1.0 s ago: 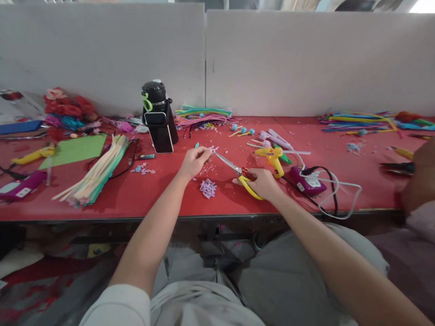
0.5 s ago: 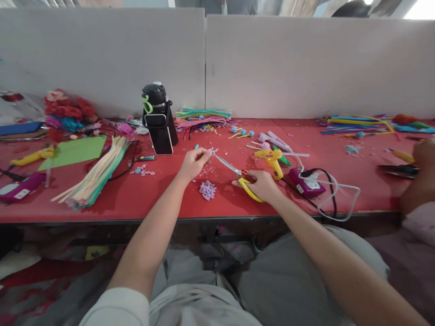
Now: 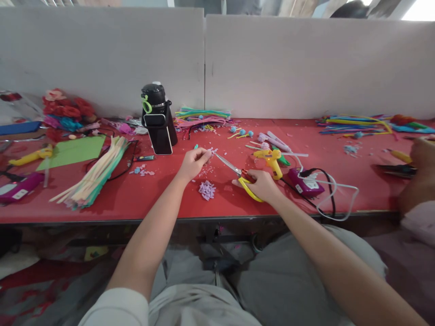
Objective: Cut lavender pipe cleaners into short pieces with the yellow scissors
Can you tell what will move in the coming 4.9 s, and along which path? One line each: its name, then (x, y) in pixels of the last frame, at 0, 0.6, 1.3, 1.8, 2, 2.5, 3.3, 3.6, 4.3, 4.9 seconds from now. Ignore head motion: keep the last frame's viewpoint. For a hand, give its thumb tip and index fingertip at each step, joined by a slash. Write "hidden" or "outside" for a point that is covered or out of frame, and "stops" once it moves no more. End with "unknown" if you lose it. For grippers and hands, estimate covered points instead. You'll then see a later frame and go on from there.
yellow-handled scissors: (241, 176) (242, 175) (241, 175) (241, 175) (241, 175) (242, 173) (251, 182) (252, 182) (252, 180) (240, 175)
left hand: (213, 152)/(210, 160) (213, 152)/(210, 158) (213, 153)/(211, 158) (214, 153)/(211, 158) (213, 153)/(211, 158) (209, 154)/(208, 160) (197, 164)/(195, 167) (199, 158)/(199, 160) (207, 155)/(204, 156) (212, 153)/(204, 151)
right hand: (232, 182)/(254, 184) (232, 181)/(254, 183) (232, 182)/(254, 184) (232, 182)/(255, 184) (232, 182)/(255, 184) (233, 180)/(253, 183) (246, 186)/(259, 186) (251, 184)/(259, 185) (252, 184)/(259, 185) (233, 182)/(251, 185)

